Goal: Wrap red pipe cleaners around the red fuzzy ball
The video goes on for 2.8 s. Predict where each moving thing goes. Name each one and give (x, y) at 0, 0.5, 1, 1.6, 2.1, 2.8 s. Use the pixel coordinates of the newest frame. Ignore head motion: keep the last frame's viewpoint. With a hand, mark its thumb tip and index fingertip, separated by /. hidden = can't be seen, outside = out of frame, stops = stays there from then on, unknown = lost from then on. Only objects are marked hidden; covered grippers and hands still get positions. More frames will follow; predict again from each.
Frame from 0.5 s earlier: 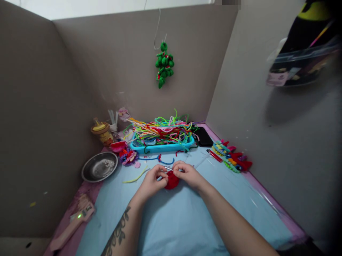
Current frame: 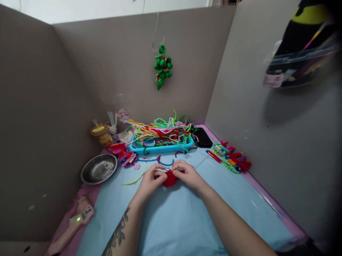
red fuzzy pipe-cleaner ball: (170, 178) (168, 178) (169, 180) (169, 180) (166, 165) (168, 171)
left hand: (167, 176)/(164, 170) (164, 173)/(160, 168) (166, 175)/(163, 172) (165, 175)/(161, 173) (160, 168)/(157, 163) (161, 167)/(167, 167)
right hand: (174, 172)/(173, 172) (177, 170)/(176, 173) (173, 175)/(169, 173) (173, 173)/(170, 175) (168, 172)/(169, 158) (174, 168)/(168, 161)

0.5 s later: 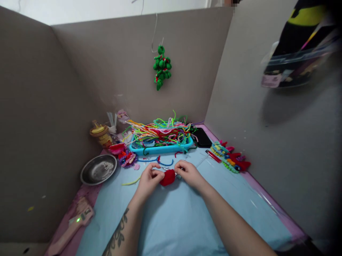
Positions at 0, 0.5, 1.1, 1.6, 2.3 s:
red fuzzy pipe-cleaner ball: (168, 178) (168, 180) (168, 181) (165, 166) (167, 172)
left hand: (164, 173)/(159, 169) (166, 175)/(162, 172) (164, 175)/(160, 173) (160, 168)/(157, 163) (160, 167)/(167, 167)
right hand: (176, 170)/(176, 173) (172, 175)/(168, 173) (173, 174)/(170, 175) (168, 173)/(168, 159) (174, 169)/(168, 161)

